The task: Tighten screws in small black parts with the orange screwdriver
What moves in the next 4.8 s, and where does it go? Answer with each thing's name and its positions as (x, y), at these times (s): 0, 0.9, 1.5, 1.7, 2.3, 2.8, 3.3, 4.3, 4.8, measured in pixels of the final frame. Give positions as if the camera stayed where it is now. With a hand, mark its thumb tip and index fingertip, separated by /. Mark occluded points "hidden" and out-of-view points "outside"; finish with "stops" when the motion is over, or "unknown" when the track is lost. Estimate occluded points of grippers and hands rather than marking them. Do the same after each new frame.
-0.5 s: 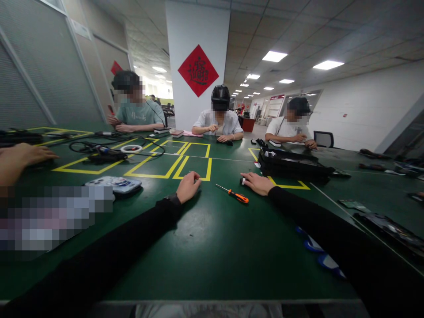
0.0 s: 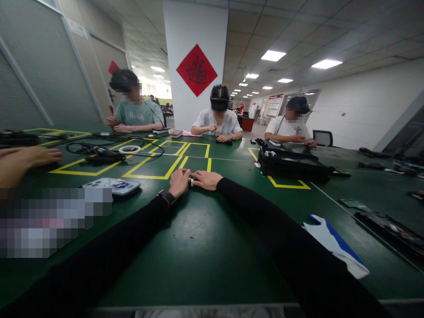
orange and black screwdriver: (236, 198) (236, 198) (240, 196) (226, 181) (223, 170) (238, 190) (233, 193) stops
black plug with bundled cable: (193, 182) (202, 183) (202, 186) (203, 188) (201, 185) (209, 182) stops
left hand: (190, 171)/(188, 172) (197, 179)/(194, 174) (199, 195)/(197, 187) (205, 199)/(204, 193) (207, 196)/(208, 188) (220, 188)/(218, 181) (217, 186)/(216, 180) (215, 189)/(216, 178) (218, 187)/(216, 185)
right hand: (193, 183)/(190, 175) (207, 171)/(209, 173) (228, 190)/(230, 189) (216, 187)/(216, 176) (214, 174)/(217, 173) (237, 188)/(232, 195) (231, 196)/(226, 192) (235, 194)/(232, 192) (236, 191)/(232, 194)

